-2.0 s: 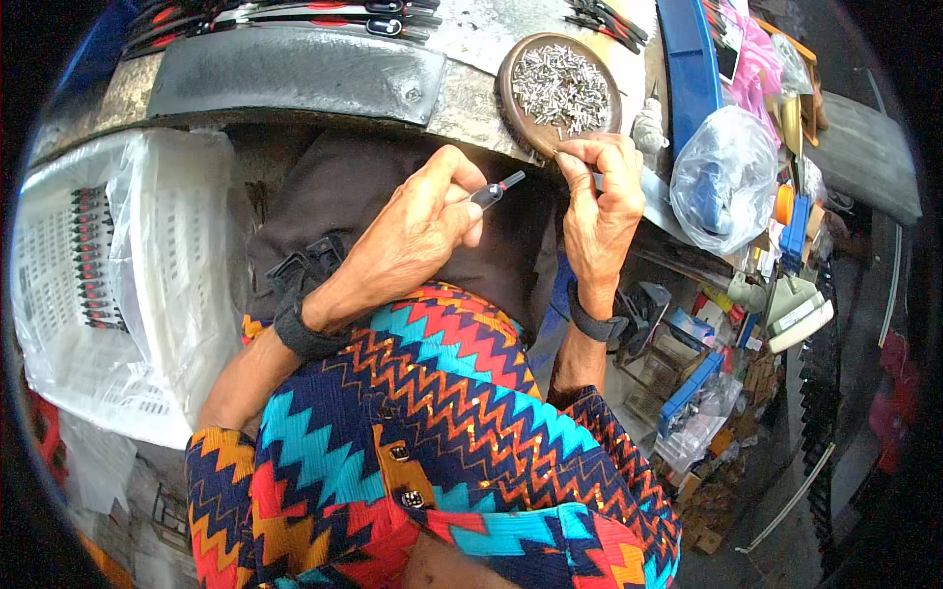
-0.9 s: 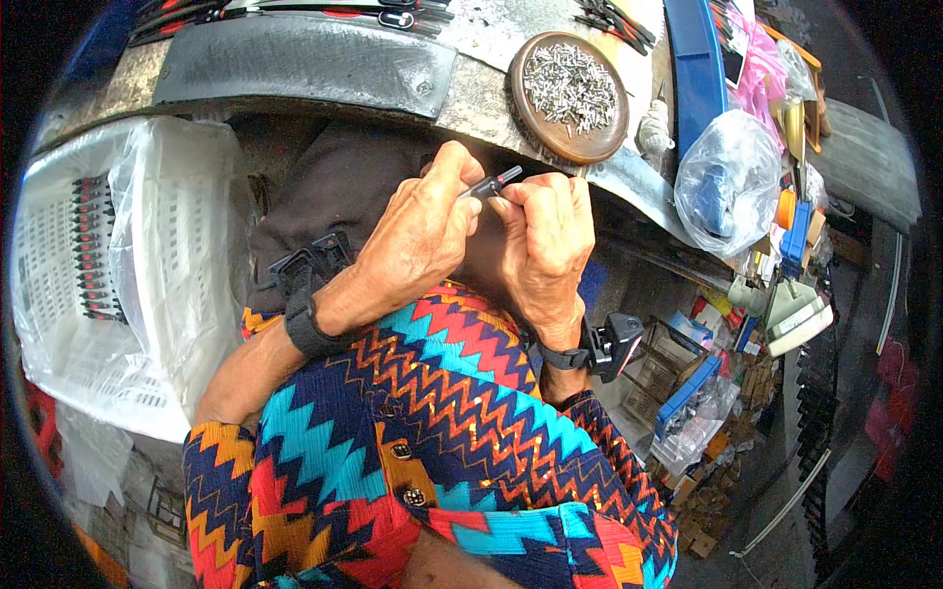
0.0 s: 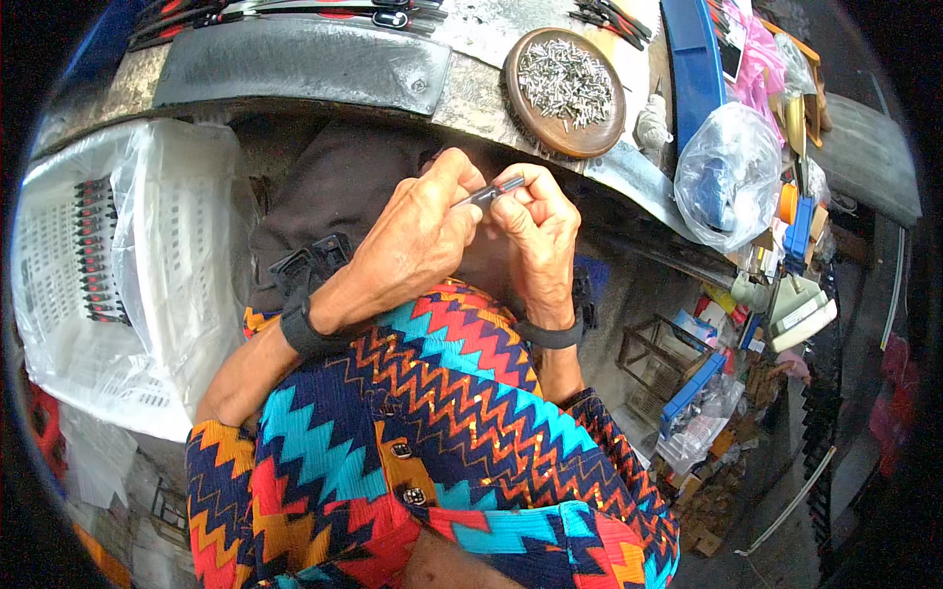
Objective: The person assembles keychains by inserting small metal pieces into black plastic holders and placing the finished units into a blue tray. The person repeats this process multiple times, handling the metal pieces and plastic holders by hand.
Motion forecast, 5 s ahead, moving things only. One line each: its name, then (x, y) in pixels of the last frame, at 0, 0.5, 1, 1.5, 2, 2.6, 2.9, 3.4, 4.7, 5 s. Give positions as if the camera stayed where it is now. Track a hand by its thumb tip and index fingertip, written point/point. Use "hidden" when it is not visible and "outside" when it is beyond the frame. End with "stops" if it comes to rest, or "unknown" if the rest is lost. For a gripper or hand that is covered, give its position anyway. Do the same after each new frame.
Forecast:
assembled grey and red drawing compass with black cap: (485, 194) (491, 198) (489, 203) (489, 213) (487, 216) (489, 207) (493, 207) (483, 210) outside outside
left hand: (473, 204)/(475, 196) (490, 205)/(483, 202) (492, 201)/(479, 209) (495, 202)/(481, 212) (495, 206)/(480, 216) (496, 211)/(481, 218) (491, 211)/(489, 206) (479, 207)/(488, 182) (470, 160)/(496, 113) (465, 159)/(494, 121)
right hand: (496, 194)/(497, 179) (512, 183)/(497, 183) (512, 182)/(493, 192) (513, 185)/(499, 195) (515, 185)/(501, 206) (511, 188)/(495, 201) (516, 197)/(503, 179) (494, 224)/(494, 191) outside outside

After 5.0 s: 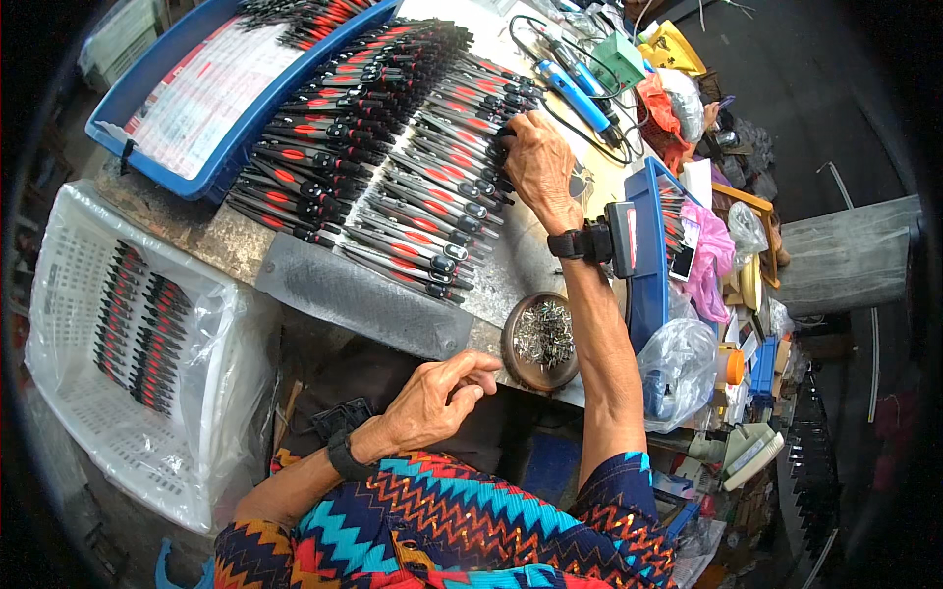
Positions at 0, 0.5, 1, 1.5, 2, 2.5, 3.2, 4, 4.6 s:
grey and red compass leg with metal screw: hidden hidden hidden hidden (580, 248) (592, 261) (519, 367) (487, 363) (502, 381)
left hand: (473, 390)/(494, 365) (475, 390)/(493, 366) (470, 384)/(490, 364) (462, 377)/(484, 362) (469, 379)/(495, 364) (480, 376)/(502, 364) (497, 363)/(539, 333) (471, 371)/(495, 353) (494, 384)/(503, 372)
right hand: (509, 138)/(513, 132) (551, 158)/(550, 150) (606, 264)/(601, 251) (607, 265)/(605, 259) (602, 270)/(605, 264) (607, 276)/(606, 271) (541, 386)/(540, 360) (656, 263)/(656, 262) (672, 261)/(676, 255)

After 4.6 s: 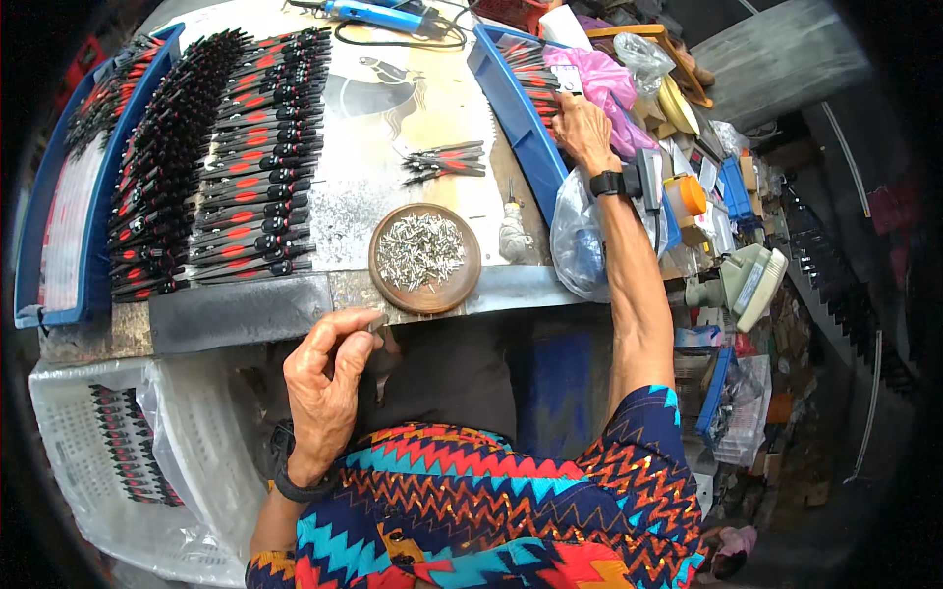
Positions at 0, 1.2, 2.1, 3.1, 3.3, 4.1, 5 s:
grey and red compass leg with metal screw: (374, 327) (387, 369) (391, 377) (392, 391) (393, 394) (398, 402) (415, 360)
grey and red compass leg: hidden (420, 359) (431, 353) (402, 383) (401, 386) (405, 402) (420, 364)
left hand: (365, 335)/(373, 317) (387, 343)/(389, 338) (390, 349)/(388, 345) (388, 343)/(391, 351) (390, 345)/(392, 354) (420, 365)/(417, 372) (417, 373)/(411, 357)
right hand: (560, 113)/(562, 106) (415, 385)/(413, 312) (413, 376)/(410, 368) (386, 371)/(396, 321) (394, 365)/(394, 326) (426, 358)/(417, 350) (612, 262)/(608, 259)

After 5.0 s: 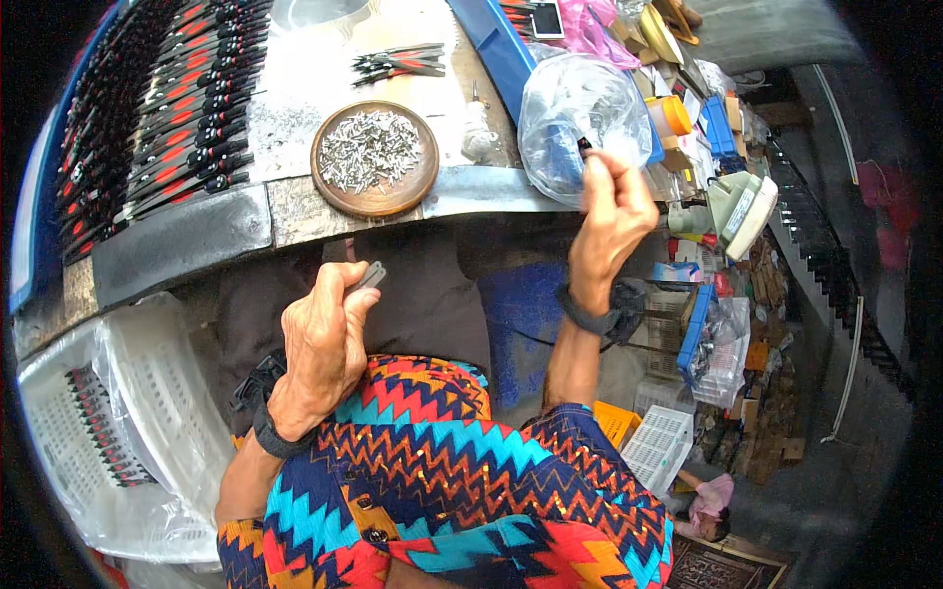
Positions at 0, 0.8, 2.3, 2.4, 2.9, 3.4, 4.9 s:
black plastic compass cap: hidden hidden (511, 150) (458, 192) (395, 245) (392, 249) (376, 289)
left hand: (368, 291)/(359, 271) (375, 297)/(371, 281) (359, 290)/(349, 273) (357, 290)/(347, 273) (359, 291)/(345, 270) (365, 293)/(349, 278) (363, 319)/(347, 306)
right hand: (590, 163)/(586, 160) (563, 141)/(571, 132) (511, 166)/(514, 144) (463, 200)/(456, 167) (409, 249)/(396, 224) (409, 237)/(399, 229) (387, 273)/(389, 281)

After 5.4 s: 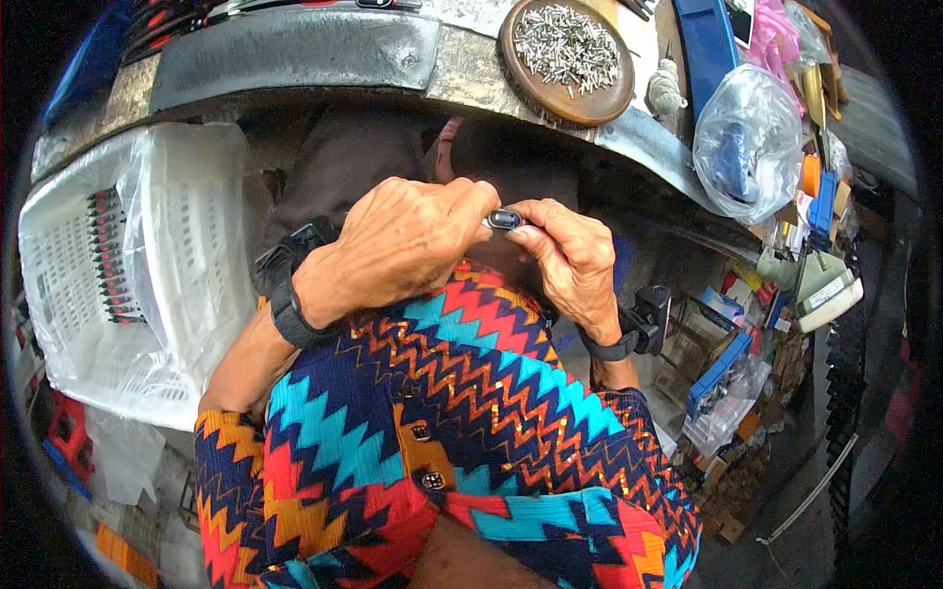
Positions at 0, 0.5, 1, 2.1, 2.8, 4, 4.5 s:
black plastic compass cap: (504, 219) (501, 239) (497, 245) (513, 176) (507, 140) (504, 147) (505, 171)
left hand: (482, 235)/(477, 214) (483, 253)/(469, 231) (473, 257)/(470, 234) (493, 194)/(491, 166) (496, 160)/(494, 147) (483, 164)/(481, 143) (482, 187)/(483, 163)
right hand: (511, 228)/(513, 215) (503, 249)/(514, 238) (498, 252)/(507, 243) (567, 123)/(579, 99) (580, 122)/(582, 115) (521, 151)/(533, 137) (513, 169)/(512, 157)

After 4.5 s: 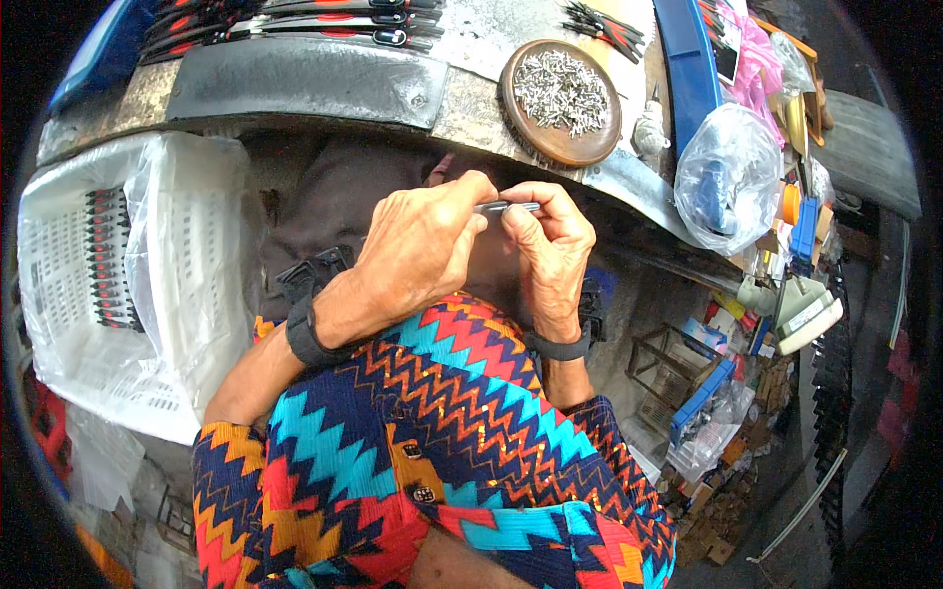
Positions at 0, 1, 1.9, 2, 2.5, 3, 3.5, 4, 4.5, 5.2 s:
black plastic compass cap: (498, 208) (501, 250) (483, 223) (479, 222) (491, 221) (487, 224) (488, 230) (484, 230) (479, 200) (485, 205)
left hand: (476, 222)/(478, 199) (481, 264)/(471, 247) (472, 236)/(455, 225) (470, 236)/(452, 222) (472, 218)/(466, 223) (477, 218)/(468, 226) (479, 224)/(464, 244) (483, 219)/(472, 235) (460, 204)/(461, 211) (469, 210)/(475, 206)
right hand: (505, 207)/(505, 194) (489, 267)/(505, 233) (488, 222)/(492, 211) (485, 221)/(489, 211) (492, 224)/(494, 213) (487, 228)/(489, 222) (487, 230)/(493, 229) (486, 228)/(491, 221) (563, 152)/(589, 132) (548, 154)/(563, 137)

